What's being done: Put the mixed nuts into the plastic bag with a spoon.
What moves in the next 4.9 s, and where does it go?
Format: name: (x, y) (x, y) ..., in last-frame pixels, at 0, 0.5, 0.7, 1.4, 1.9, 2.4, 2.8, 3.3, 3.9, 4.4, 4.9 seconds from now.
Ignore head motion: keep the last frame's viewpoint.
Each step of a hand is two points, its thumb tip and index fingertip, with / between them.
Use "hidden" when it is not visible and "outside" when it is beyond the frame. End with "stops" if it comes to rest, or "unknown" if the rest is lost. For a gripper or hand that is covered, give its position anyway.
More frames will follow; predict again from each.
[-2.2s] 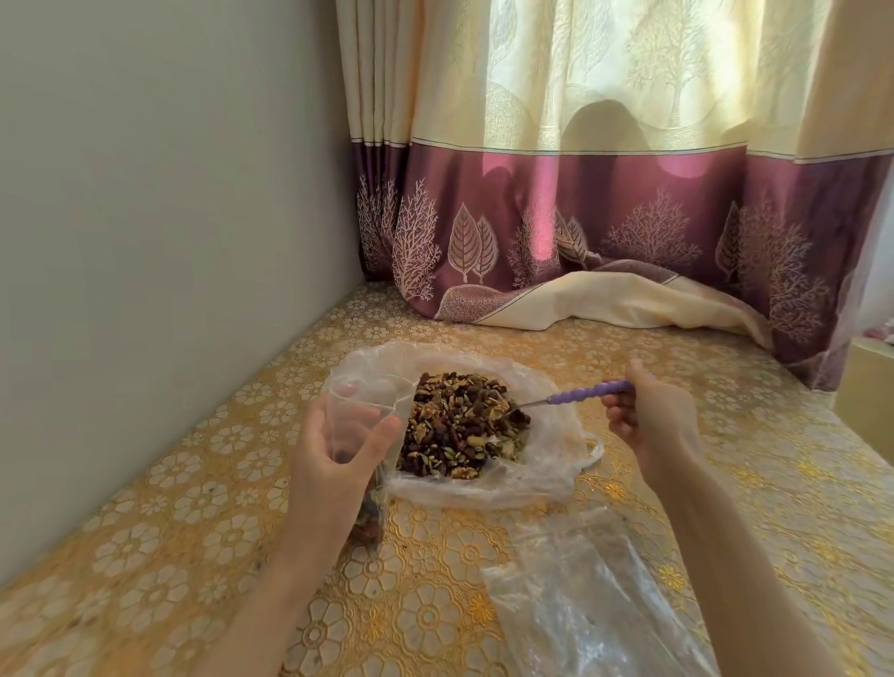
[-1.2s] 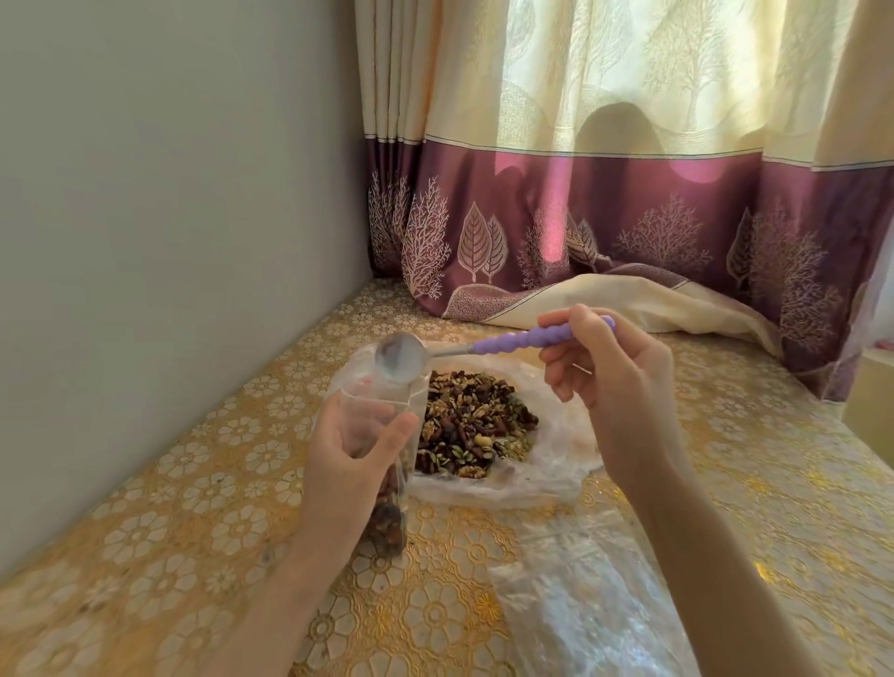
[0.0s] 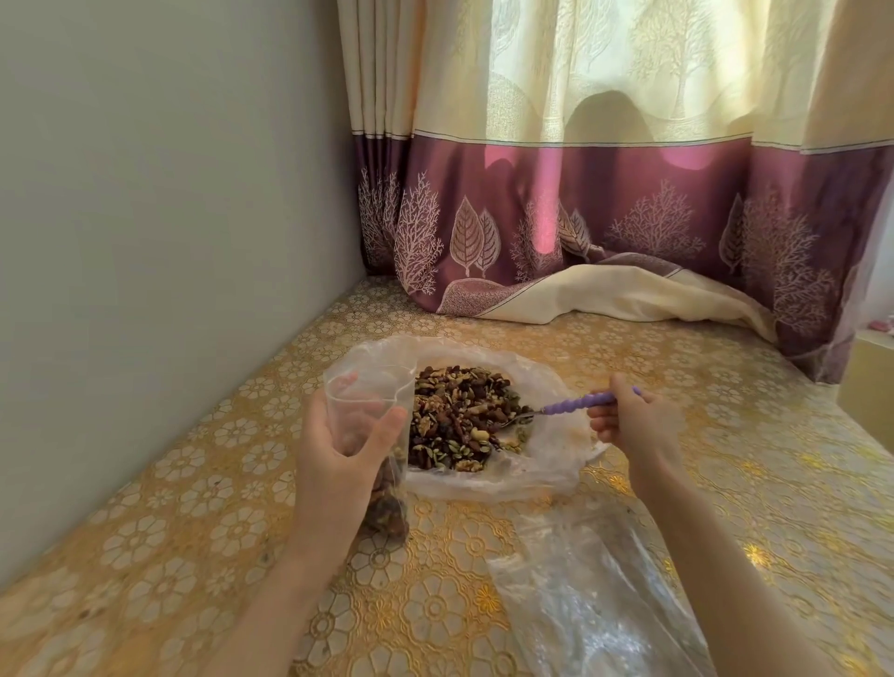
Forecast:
metal spoon with purple handle: (559, 408) (560, 360) (541, 335) (514, 328) (558, 412) (553, 434) (536, 456) (519, 454) (537, 360) (474, 367) (555, 422)
left hand: (404, 415)/(367, 372) (420, 414)/(400, 401) (423, 418)/(402, 400) (404, 409)/(375, 378) (389, 404)/(360, 373) (388, 406)/(360, 372) (390, 403)/(360, 373) (396, 412)/(370, 382) (409, 415)/(385, 392) (411, 421)/(389, 405) (409, 417)/(382, 392)
right hand: (612, 376)/(588, 398) (635, 327)/(597, 356) (627, 290)/(584, 328) (599, 273)/(560, 314) (607, 333)/(590, 381) (593, 365)/(578, 417) (584, 412)/(560, 447) (570, 421)/(539, 457) (620, 329)/(577, 361) (546, 336)/(512, 353) (629, 365)/(597, 405)

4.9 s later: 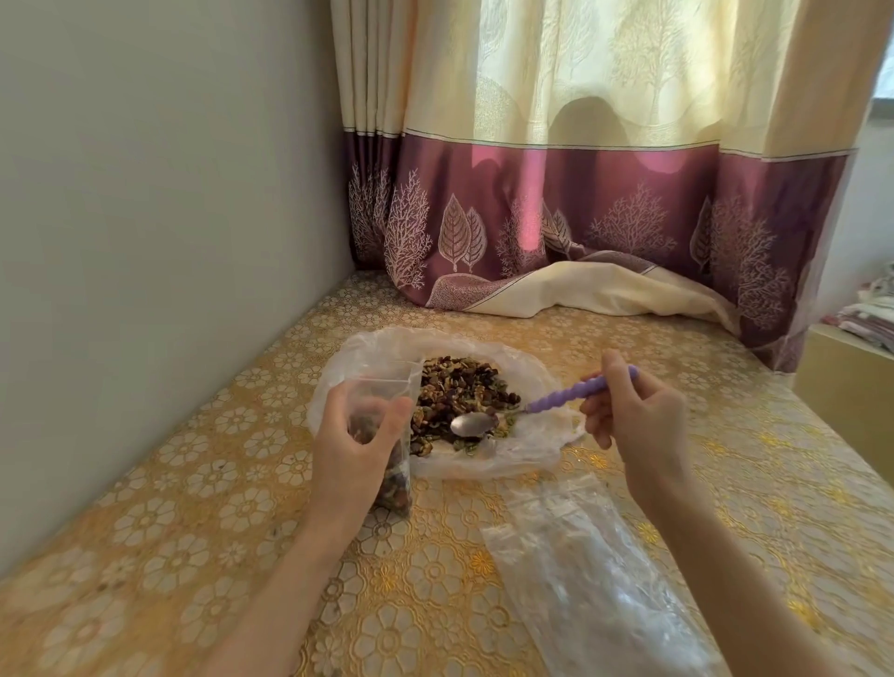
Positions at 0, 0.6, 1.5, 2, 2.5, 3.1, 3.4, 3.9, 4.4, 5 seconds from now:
metal spoon with purple handle: (542, 403) (534, 420) (538, 401) (508, 336) (466, 352) (536, 413) (533, 391) (525, 399) (530, 366) (477, 352)
left hand: (409, 399)/(382, 378) (409, 400)/(383, 380) (410, 400)/(385, 381) (411, 402)/(391, 389) (409, 401)/(388, 397) (408, 399)/(389, 390) (410, 397)/(389, 391) (407, 398)/(394, 399) (416, 399)/(405, 396) (426, 408)/(396, 387)
right hand: (608, 351)/(580, 388) (588, 369)/(564, 404) (598, 377)/(567, 400) (588, 296)/(549, 331) (533, 321)/(505, 337) (593, 367)/(566, 396) (576, 357)/(552, 384) (575, 370)/(552, 391) (596, 339)/(562, 362) (541, 316)/(511, 340)

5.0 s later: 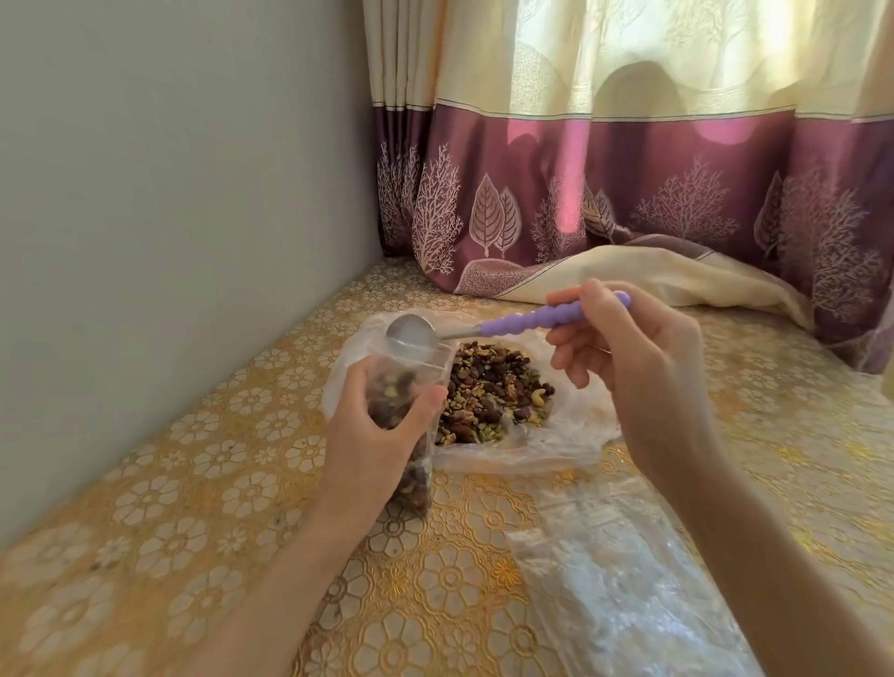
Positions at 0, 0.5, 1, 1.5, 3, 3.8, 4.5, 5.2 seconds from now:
metal spoon with purple handle: (506, 325) (583, 364) (582, 377) (556, 381) (508, 321) (555, 388) (570, 355) (510, 329)
small clear zip bag of nuts: (405, 429) (400, 428) (402, 427) (404, 426) (397, 427) (380, 416) (407, 418) (409, 420)
left hand: (445, 391)/(414, 367) (439, 385)/(407, 360) (438, 386)/(411, 367) (443, 383)/(409, 363) (435, 385)/(410, 376) (413, 367)/(376, 342) (442, 419)/(395, 353) (442, 421)/(395, 361)
right hand: (585, 283)/(547, 310) (645, 308)/(614, 349) (630, 319)/(607, 361) (598, 349)/(569, 375) (587, 280)/(553, 306) (606, 333)/(580, 375) (649, 325)/(611, 352) (590, 292)/(552, 315)

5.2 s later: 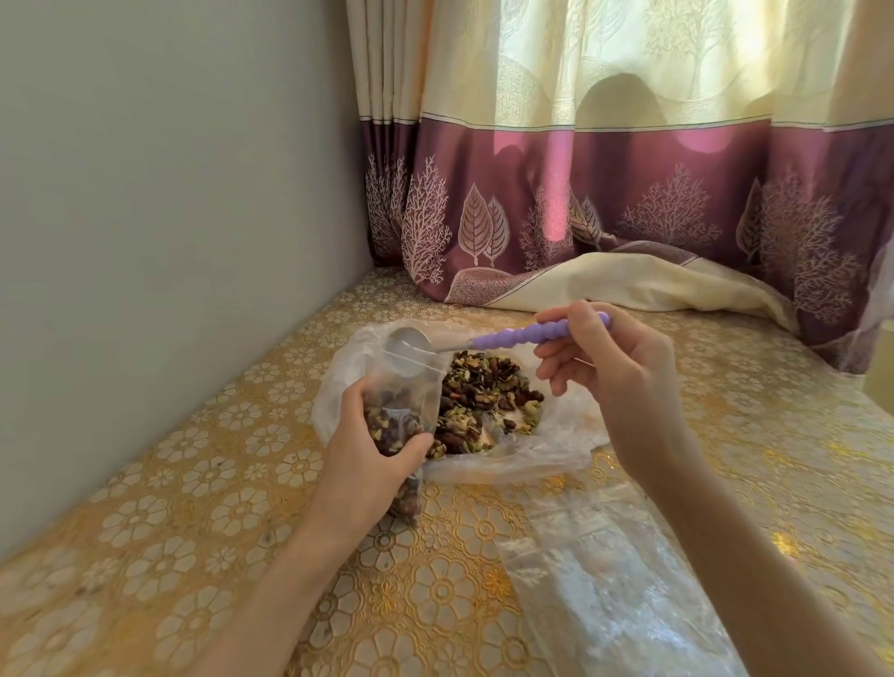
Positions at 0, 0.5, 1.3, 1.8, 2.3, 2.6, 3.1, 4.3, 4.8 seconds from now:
metal spoon with purple handle: (496, 341) (564, 386) (526, 412) (555, 359) (497, 346) (515, 329) (581, 383) (547, 365) (497, 342)
small clear zip bag of nuts: (400, 433) (378, 435) (380, 430) (397, 432) stops
left hand: (432, 432)/(385, 373) (405, 420)/(363, 364) (404, 423)/(365, 370) (429, 424)/(392, 376) (431, 426)/(384, 375) (425, 420)/(380, 372) (419, 412)/(386, 372) (425, 417)/(395, 378) (426, 418)/(390, 377)
right hand: (573, 303)/(536, 326) (619, 323)/(596, 362) (582, 377)/(556, 402) (630, 323)/(600, 352) (567, 299)/(534, 329) (597, 286)/(561, 311) (642, 329)/(610, 364) (613, 345)/(586, 362) (568, 297)/(537, 327)

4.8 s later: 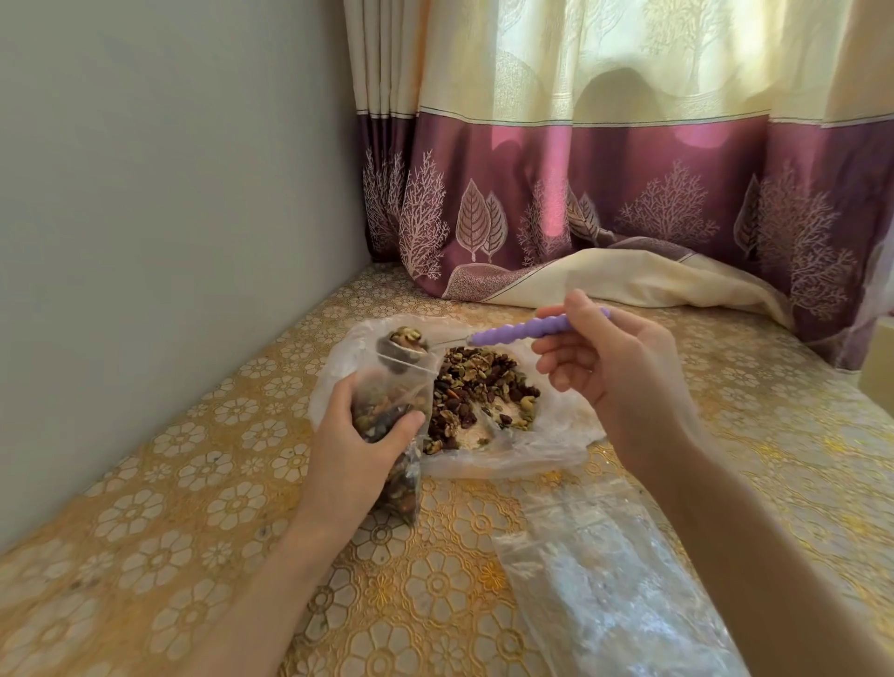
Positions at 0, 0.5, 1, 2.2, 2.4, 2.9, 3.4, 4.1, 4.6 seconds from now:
metal spoon with purple handle: (493, 336) (518, 312) (569, 381) (542, 367) (552, 334) (519, 338) (563, 343) (554, 378) (541, 380)
small clear zip bag of nuts: (391, 431) (375, 429) (399, 428) (402, 431) (421, 440) (423, 442) (370, 415) (394, 425) (396, 424)
left hand: (422, 413)/(386, 372) (413, 404)/(384, 379) (432, 431)/(413, 379) (431, 421)/(420, 375) (449, 434)/(438, 390) (451, 454)/(430, 391) (418, 417)/(383, 366) (431, 431)/(403, 387) (434, 432)/(408, 389)
right hand: (564, 292)/(533, 321) (608, 274)/(572, 300) (627, 334)/(596, 367) (602, 352)/(578, 368) (627, 312)/(596, 335) (589, 294)/(560, 317) (632, 291)/(602, 324) (594, 336)/(563, 369) (575, 361)/(556, 379)

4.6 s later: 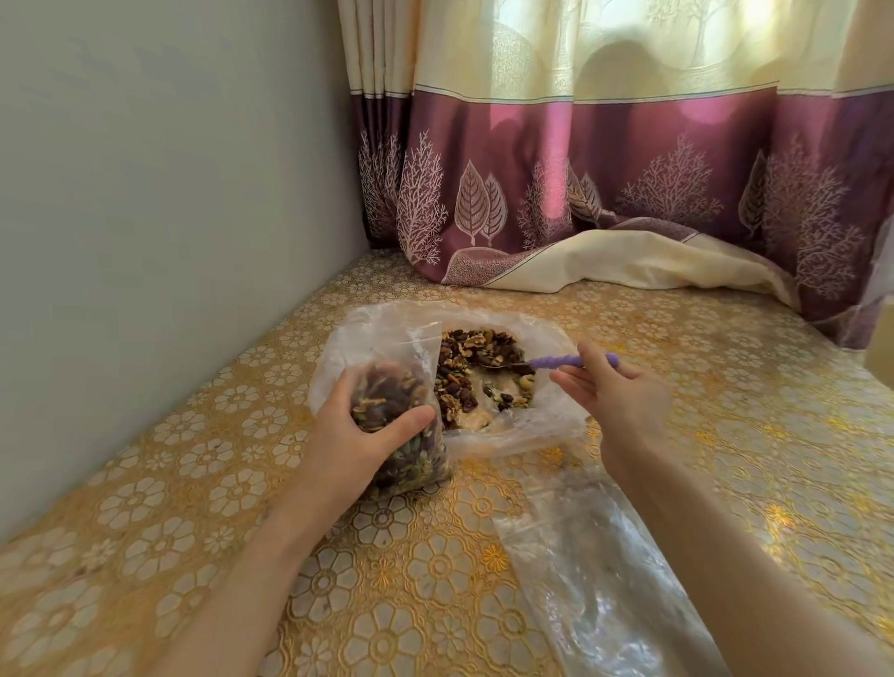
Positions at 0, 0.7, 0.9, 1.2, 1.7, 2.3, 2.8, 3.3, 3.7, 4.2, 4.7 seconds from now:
metal spoon with purple handle: (542, 363) (541, 349) (545, 326) (519, 306) (502, 301) (550, 367) (545, 370) (507, 376) (493, 381) (500, 368) (501, 309)
right hand: (576, 343)/(557, 361) (594, 340)/(577, 352) (614, 309)/(590, 327) (595, 276)/(570, 300) (580, 281)/(556, 287) (590, 302)/(569, 342) (599, 304)/(574, 343) (550, 342)/(525, 375) (530, 365)/(508, 383) (547, 362)/(526, 372) (582, 282)/(553, 307)

